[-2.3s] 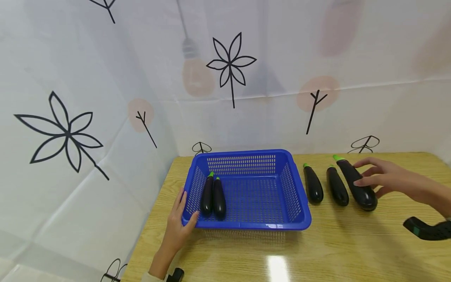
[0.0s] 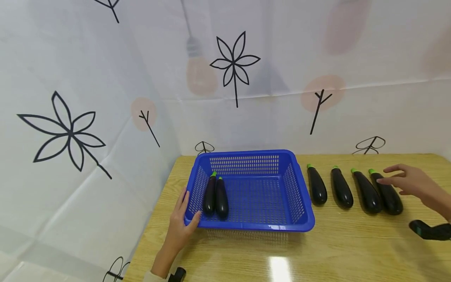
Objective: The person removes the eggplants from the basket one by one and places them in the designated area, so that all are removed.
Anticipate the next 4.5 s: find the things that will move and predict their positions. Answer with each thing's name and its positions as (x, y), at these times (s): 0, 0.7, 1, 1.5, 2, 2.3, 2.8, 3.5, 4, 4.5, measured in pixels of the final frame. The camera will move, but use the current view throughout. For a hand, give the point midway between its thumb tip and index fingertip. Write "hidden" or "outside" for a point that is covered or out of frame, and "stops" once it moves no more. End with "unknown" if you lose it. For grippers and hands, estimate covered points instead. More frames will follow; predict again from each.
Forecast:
dark eggplant with green stem: (221, 199) (221, 199) (221, 199) (221, 199) (221, 199) (221, 199) (221, 199) (221, 199) (223, 199) (228, 192)
right hand: (391, 176) (339, 168) (322, 169) (297, 173) (272, 178) (261, 180) (247, 184) (228, 191) (225, 191) (230, 185)

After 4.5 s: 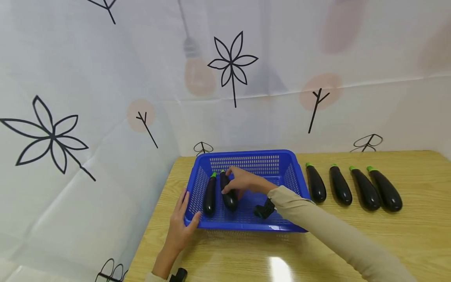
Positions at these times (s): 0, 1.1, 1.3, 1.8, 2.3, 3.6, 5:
dark eggplant with green stem: (228, 192) (258, 186) (266, 186) (279, 184) (294, 182) (360, 180) hidden
right hand: (230, 185) (260, 178) (267, 177) (281, 174) (297, 172) (363, 167) unknown

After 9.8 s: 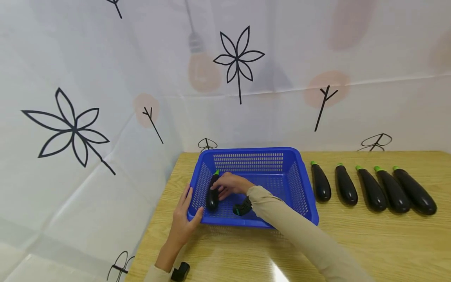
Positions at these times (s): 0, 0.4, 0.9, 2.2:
dark eggplant with green stem: (213, 192) (211, 193) (219, 184) hidden
right hand: (219, 189) (214, 191) (222, 180) unknown

